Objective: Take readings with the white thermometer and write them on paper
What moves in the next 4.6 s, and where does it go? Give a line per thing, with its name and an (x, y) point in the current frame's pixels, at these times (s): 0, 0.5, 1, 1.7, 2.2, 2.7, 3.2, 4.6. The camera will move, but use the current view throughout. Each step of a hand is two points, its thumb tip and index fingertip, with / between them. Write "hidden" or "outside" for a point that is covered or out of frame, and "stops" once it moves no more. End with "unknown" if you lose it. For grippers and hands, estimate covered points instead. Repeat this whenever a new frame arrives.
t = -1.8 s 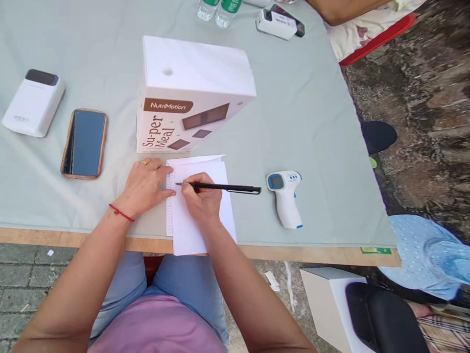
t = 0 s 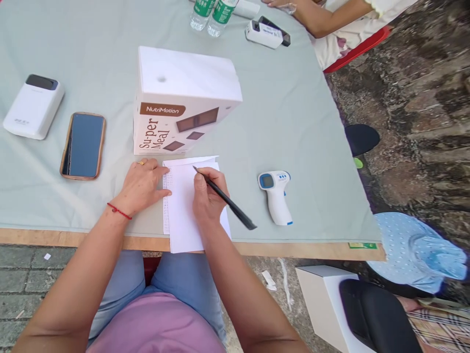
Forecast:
black pen: (225, 198) (208, 207) (208, 207) (208, 207) (208, 207) (208, 207) hidden hidden
white Super Meal box: (184, 102) (184, 102) (170, 106) (152, 112) (148, 105) (147, 120) (169, 129) (174, 136)
white infrared thermometer: (276, 195) (276, 195) (265, 179) (264, 175) (263, 202) (228, 206) (216, 170) (227, 179)
left hand: (168, 192)/(168, 173) (145, 147)/(122, 122) unknown
right hand: (199, 178)/(196, 176) (213, 190)/(214, 175) (250, 187)/(262, 182) (247, 181)/(253, 176) (229, 203)/(217, 203) (201, 199)/(196, 197) (176, 166)/(173, 178) (191, 169)/(188, 170)

